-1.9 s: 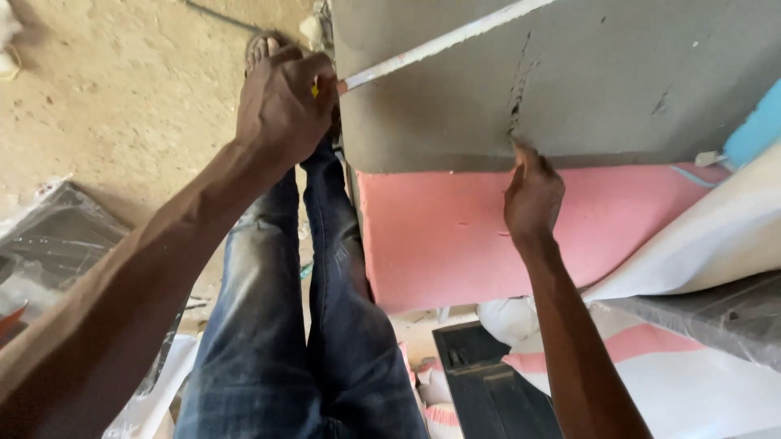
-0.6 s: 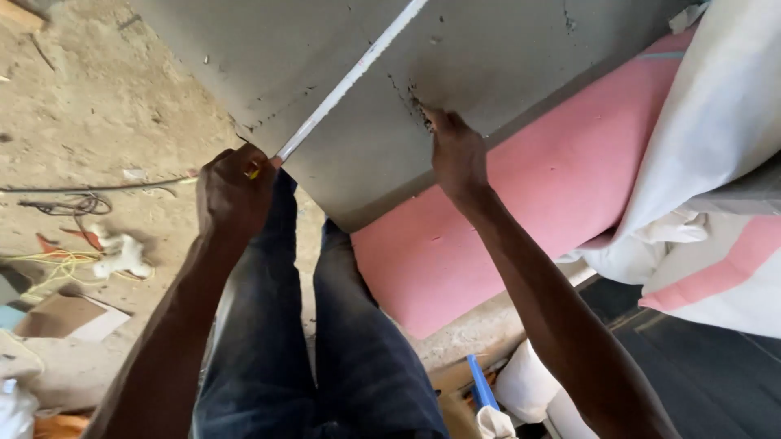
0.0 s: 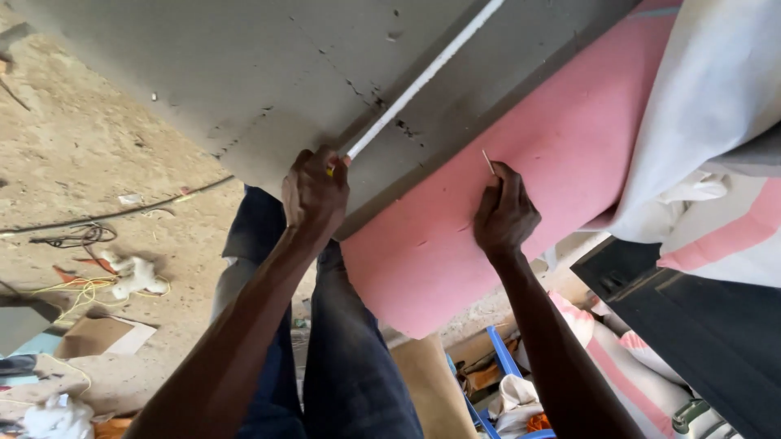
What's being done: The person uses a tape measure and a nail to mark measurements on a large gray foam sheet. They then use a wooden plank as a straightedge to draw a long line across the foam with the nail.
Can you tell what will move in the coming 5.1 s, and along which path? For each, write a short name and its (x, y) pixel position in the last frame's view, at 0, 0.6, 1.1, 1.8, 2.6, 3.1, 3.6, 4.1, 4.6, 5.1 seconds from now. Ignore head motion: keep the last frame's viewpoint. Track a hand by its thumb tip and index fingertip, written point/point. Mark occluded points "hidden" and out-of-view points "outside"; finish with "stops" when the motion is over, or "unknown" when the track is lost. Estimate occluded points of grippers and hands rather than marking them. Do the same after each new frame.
yellow tape measure with white blade: (409, 93) (404, 113) (398, 115) (398, 114) (392, 119) (387, 123) (393, 123) stops

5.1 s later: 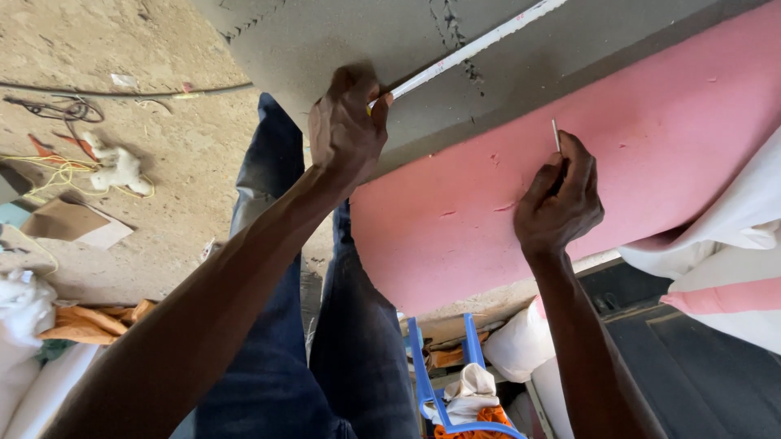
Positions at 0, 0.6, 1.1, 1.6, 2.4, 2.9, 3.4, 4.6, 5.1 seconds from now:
yellow tape measure with white blade: (459, 56) (461, 56) (433, 63) (376, 49) (353, 45) outside outside hidden hidden
metal nail: (556, 137) (491, 79) (485, 95) (480, 96) (464, 46) (504, 152) (504, 144) outside hidden
left hand: (386, 95)/(374, 100) (389, 96)/(365, 110) (381, 92)/(363, 110) (344, 71)/(328, 98) (335, 58)/(326, 87) (331, 72)/(328, 86) outside unknown
right hand: (566, 155)/(562, 136) (498, 84)/(491, 74) (505, 97)/(490, 95) (510, 105)/(488, 102) (483, 53)/(475, 53) (515, 169)/(505, 151) (517, 177)/(515, 151) outside unknown

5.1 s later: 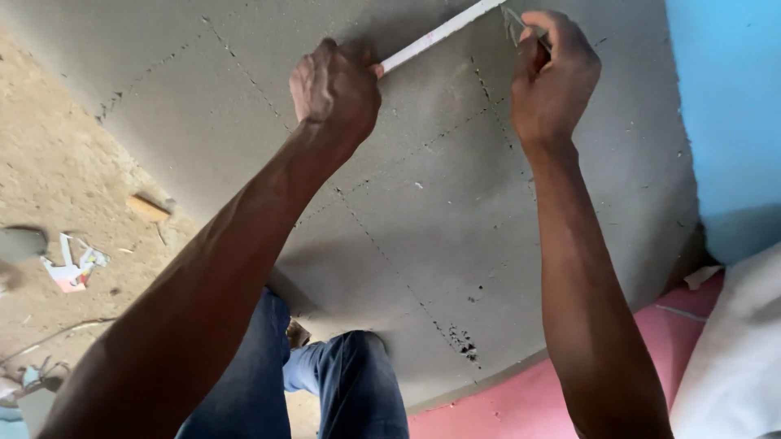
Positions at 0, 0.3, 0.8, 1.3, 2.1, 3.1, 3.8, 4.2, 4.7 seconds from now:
yellow tape measure with white blade: (434, 37) (434, 35) (437, 35) (439, 32) (447, 34) (348, 111) (313, 131) (281, 162) (316, 148)
metal nail: (517, 19) (533, 48) (499, 14) (496, 9) (506, 71) (347, 292) (307, 231) (301, 162) (308, 164)
left hand: (373, 69)/(369, 78) (378, 68)/(372, 71) (378, 67)/(372, 66) (379, 66)/(371, 65) (379, 70)/(367, 78) (244, 185)/(230, 190) (251, 172)/(227, 180) (260, 175)/(245, 188) (278, 170)/(260, 191)
right hand: (533, 29)/(524, 19) (550, 59)/(539, 47) (516, 18)/(507, 11) (513, 16)/(501, 10) (525, 75)/(510, 71) (358, 310)/(355, 293) (327, 246)/(314, 236) (318, 168)/(308, 164) (324, 164)/(308, 164)

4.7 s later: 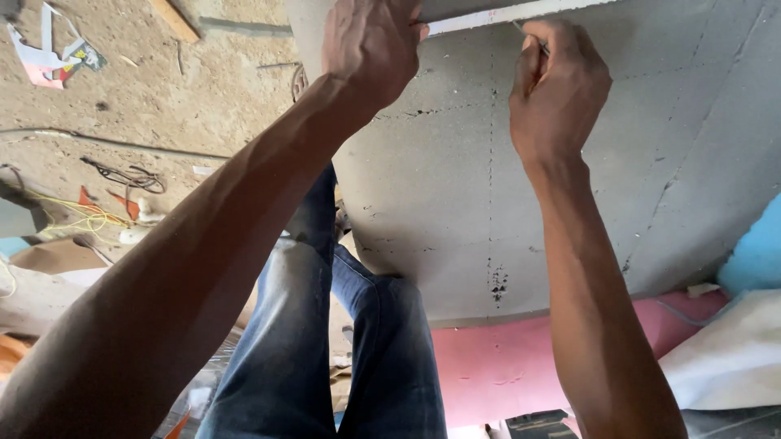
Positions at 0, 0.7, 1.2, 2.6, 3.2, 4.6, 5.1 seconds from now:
yellow tape measure with white blade: (500, 15) (508, 11) (508, 11) outside outside outside hidden
metal nail: (521, 29) (528, 34) (533, 25) (523, 40) (518, 82) (330, 204) (154, 6)
left hand: (429, 23)/(407, 40) (421, 23)/(403, 31) (427, 23)/(410, 37) (424, 11)/(407, 6) (412, 9)/outside outside unknown
right hand: (538, 37)/(527, 29) (543, 44)/(534, 34) (550, 35)/(542, 25) (552, 66)/(529, 61) (537, 103)/(524, 95) (348, 236)/(344, 222) (156, 32)/(150, 33)

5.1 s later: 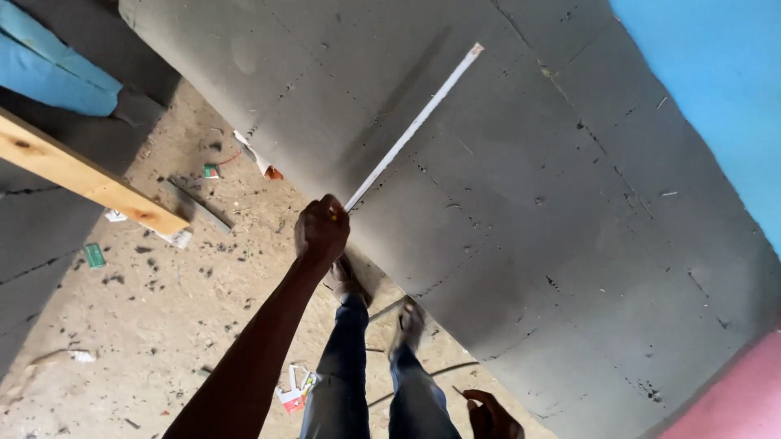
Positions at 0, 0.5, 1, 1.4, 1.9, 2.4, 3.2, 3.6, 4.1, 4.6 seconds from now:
yellow tape measure with white blade: (405, 137) (470, 82) (492, 45) (480, 53) (467, 58) (469, 54) (472, 52) (477, 50) (437, 113) (414, 126)
metal nail: (459, 391) (480, 378) (522, 305) (524, 199) (526, 39) (510, 32) (520, 54) (525, 65) (547, 191) (515, 212)
left hand: (338, 211)/(341, 212) (394, 147)/(393, 152) (432, 86)/(426, 97) (431, 87)/(424, 96) (428, 91)/(428, 89) (430, 88)/(427, 84) (430, 88)/(425, 82) (426, 89)/(422, 78) (367, 176)/(363, 178) (358, 179)/(354, 181)
right hand: (469, 402)/(461, 400) (493, 391)/(485, 387) (535, 315)/(526, 312) (536, 212)/(528, 210) (540, 43)/(531, 39) (523, 36)/(513, 31) (517, 34)/(506, 31) (537, 67)/(527, 66) (564, 189)/(554, 189) (529, 218)/(521, 217)

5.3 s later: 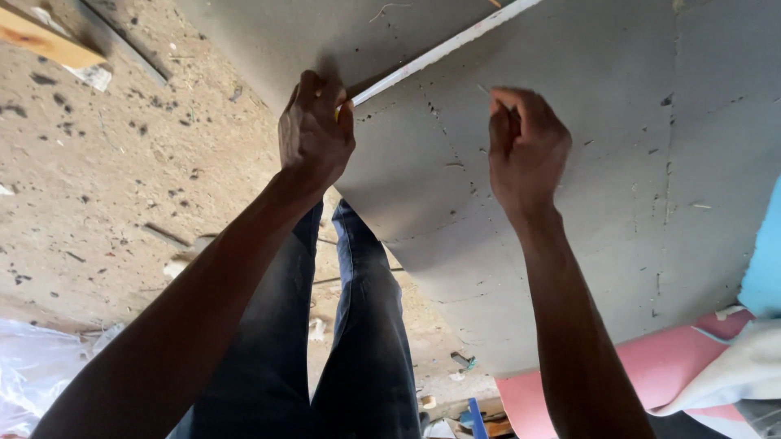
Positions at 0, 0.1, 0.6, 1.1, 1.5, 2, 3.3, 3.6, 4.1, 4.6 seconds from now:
yellow tape measure with white blade: (433, 55) (434, 53) (432, 54) (427, 56) (425, 57) (436, 51) outside outside outside outside
metal nail: (486, 90) (471, 73) (452, 65) (445, 62) (443, 61) (451, 87) hidden (367, 13) outside outside
left hand: (349, 102)/(343, 102) (348, 100)/(342, 100) (349, 99)/(342, 99) (348, 100)/(341, 99) (349, 99)/(340, 100) (350, 97)/(340, 95) (245, 38)/(239, 46) outside unknown
right hand: (502, 102)/(492, 94) (488, 84)/(478, 75) (467, 75)/(457, 67) (460, 73)/(452, 66) (458, 72)/(449, 64) (472, 99)/(455, 93) (467, 116)/(463, 107) (389, 28)/(386, 35) outside/(339, 22) outside/(337, 27)

